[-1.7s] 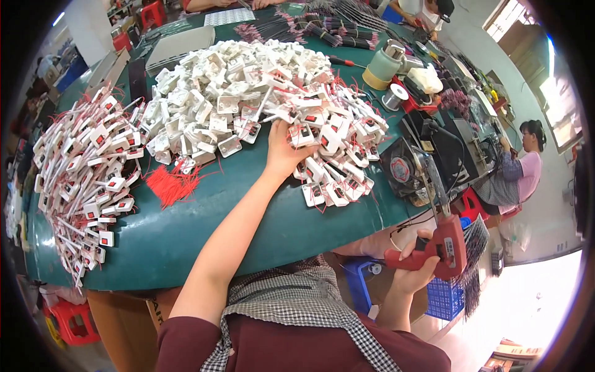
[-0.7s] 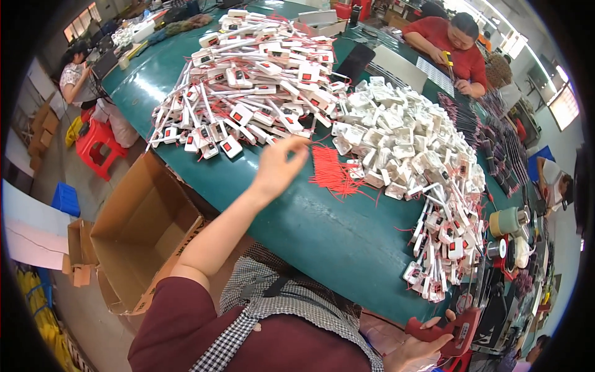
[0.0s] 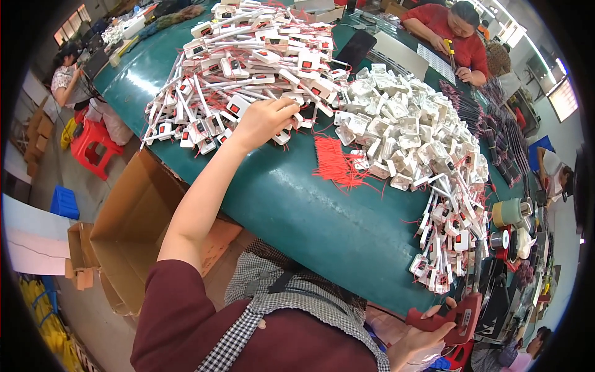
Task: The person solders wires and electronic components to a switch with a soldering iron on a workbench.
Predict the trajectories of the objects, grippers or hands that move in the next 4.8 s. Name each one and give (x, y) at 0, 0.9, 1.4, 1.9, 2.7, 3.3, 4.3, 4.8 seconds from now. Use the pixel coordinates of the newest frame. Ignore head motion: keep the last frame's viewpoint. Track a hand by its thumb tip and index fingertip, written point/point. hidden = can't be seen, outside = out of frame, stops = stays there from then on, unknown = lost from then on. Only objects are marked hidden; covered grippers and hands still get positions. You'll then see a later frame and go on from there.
red soldering gun: (462, 316) (465, 316) (458, 310) (430, 305) (424, 305) (384, 306) (382, 300) (386, 298)
white switch housing with stem: (282, 136) (294, 242) (297, 248) (300, 251) stops
left hand: (287, 120)/(295, 109) (291, 252)/(293, 247) (287, 263)/(294, 257) (288, 262)/(290, 260) (287, 263)/(289, 260) (292, 254)/(291, 250) stops
right hand: (456, 324)/(458, 302) (460, 326)/(457, 301) (452, 327)/(449, 299) (416, 326)/(423, 288) (412, 325)/(405, 296) (371, 329)/(374, 294) (372, 320)/(366, 292) (377, 319)/(371, 290)

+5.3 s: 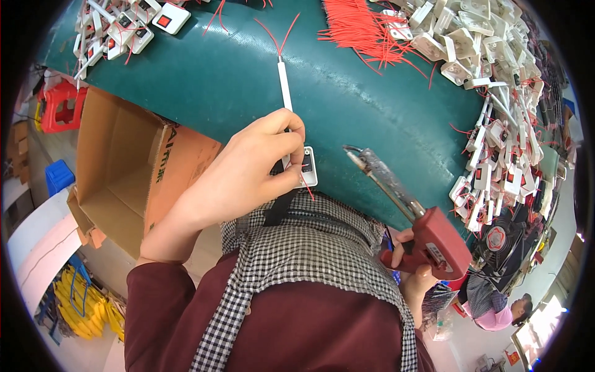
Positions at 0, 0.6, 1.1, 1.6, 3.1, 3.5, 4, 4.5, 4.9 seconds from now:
red soldering gun: (437, 239) (466, 253) (423, 256) (415, 250) (468, 248) (486, 265) (477, 253) (476, 255) (479, 258)
white switch housing with stem: (304, 163) (293, 160) (302, 161) (304, 161) (306, 161) (411, 161) (423, 163) stops
white switch housing with stem: outside outside outside outside outside outside outside (311, 40) (307, 153)
left hand: (289, 171)/(289, 162) (365, 68)/(369, 62) (290, 174)/(292, 171) (291, 173)/(291, 170) (298, 187)/(333, 151) (398, 192)/(428, 180) outside (201, 20)/(202, 31) (297, 65)/(302, 65)
right hand: (426, 274)/(413, 219) (457, 279)/(457, 231) (412, 295)/(404, 228) (398, 286)/(391, 225) (457, 277)/(456, 226) (472, 285)/(473, 244) (468, 275)/(467, 232) (469, 274)/(467, 231) (472, 280)/(472, 234)

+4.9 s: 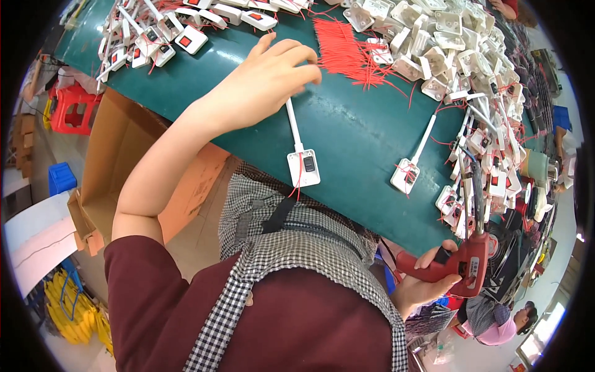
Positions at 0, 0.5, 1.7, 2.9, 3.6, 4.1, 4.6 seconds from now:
red soldering gun: (469, 260) (470, 260) (411, 255) (408, 256) (411, 257) (425, 251) (443, 253)
white switch housing with stem: (303, 165) (308, 166) (305, 167) (310, 175) stops
left hand: (297, 89)/(301, 89) (284, 193)/(293, 192) (293, 171)/(295, 164) (296, 179)/(299, 175) (296, 179)/(300, 175) (299, 168)/(301, 164) (345, 56)/(342, 52)
right hand: (463, 280)/(461, 240) (463, 280)/(455, 241) (398, 289)/(386, 237) (392, 286)/(388, 239) (394, 288)/(390, 235) (411, 280)/(405, 233) (432, 279)/(421, 237)

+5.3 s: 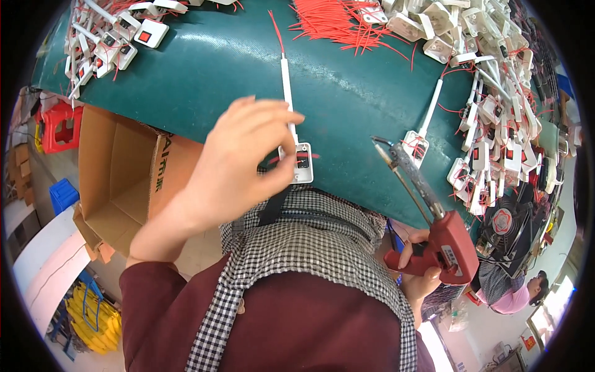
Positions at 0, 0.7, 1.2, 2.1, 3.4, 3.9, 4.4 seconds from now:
red soldering gun: (450, 244) (422, 246) (418, 244) (421, 243) (461, 239) (496, 260) (498, 258)
white switch housing with stem: (299, 160) (295, 161) (297, 161) (298, 161) (300, 169) (393, 163) (455, 157)
short red wire: (296, 156) (284, 170) (284, 173) (285, 173) hidden hidden hidden
left hand: (279, 148)/(278, 146) (265, 176)/(264, 175) (265, 178)/(264, 178) (268, 179)/(266, 179) (292, 182)/(302, 182) (380, 181)/(409, 170) unknown
right hand: (439, 276)/(424, 223) (409, 283)/(392, 224) (405, 281)/(393, 221) (408, 282)/(398, 218) (453, 270)/(446, 216) (489, 277)/(492, 237) (489, 272)/(486, 233)

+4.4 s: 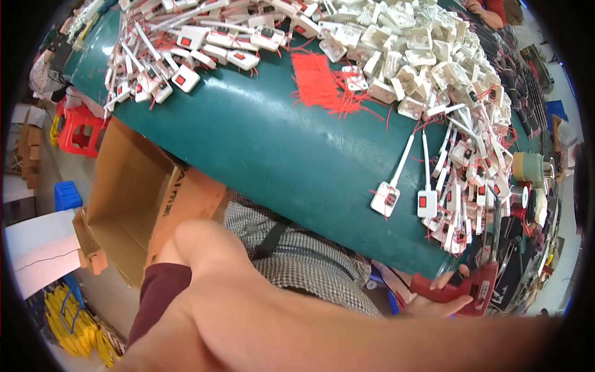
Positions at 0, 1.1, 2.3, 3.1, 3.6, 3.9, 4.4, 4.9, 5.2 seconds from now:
red soldering gun: (477, 286) (473, 279) (470, 273) (464, 274) (399, 269) (383, 265) (378, 261) stops
left hand: (109, 230)/(232, 207) (244, 291)/(305, 280) (262, 187)/(274, 173) (269, 214)/(275, 209) (271, 189)/(267, 183) (275, 194)/(272, 190) stops
right hand: (467, 299)/(463, 266) (468, 295)/(462, 263) (463, 292)/(462, 254) (455, 295)/(459, 253) (381, 300)/(374, 251) (362, 294)/(371, 243) (354, 291)/(365, 241) stops

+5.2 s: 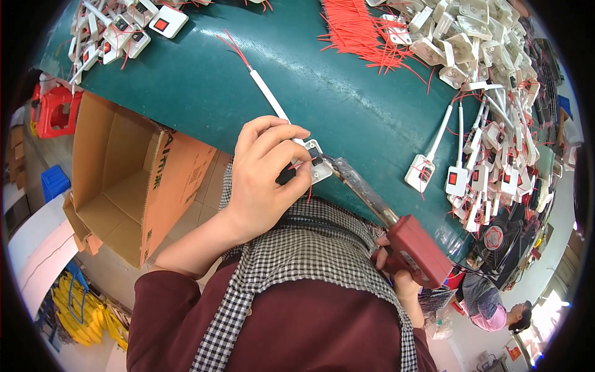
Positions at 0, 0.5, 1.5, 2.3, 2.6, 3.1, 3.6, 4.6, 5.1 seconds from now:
red soldering gun: (416, 246) (447, 244) (456, 250) (411, 250) (409, 248) (422, 248) (454, 246) (486, 265) (487, 266)
white switch housing with stem: (313, 159) (314, 161) (314, 161) (312, 158) (313, 158) (312, 158) (303, 161) (440, 166) (440, 166)
short red wire: hidden hidden (356, 60) (306, 170) (307, 169) (306, 170) hidden hidden hidden
right hand: (393, 280)/(399, 219) (430, 271)/(422, 218) (444, 276)/(439, 228) (386, 279)/(394, 223) (384, 277)/(391, 224) (403, 279)/(400, 221) (442, 273)/(439, 219) (476, 283)/(480, 247) (479, 284)/(476, 244)

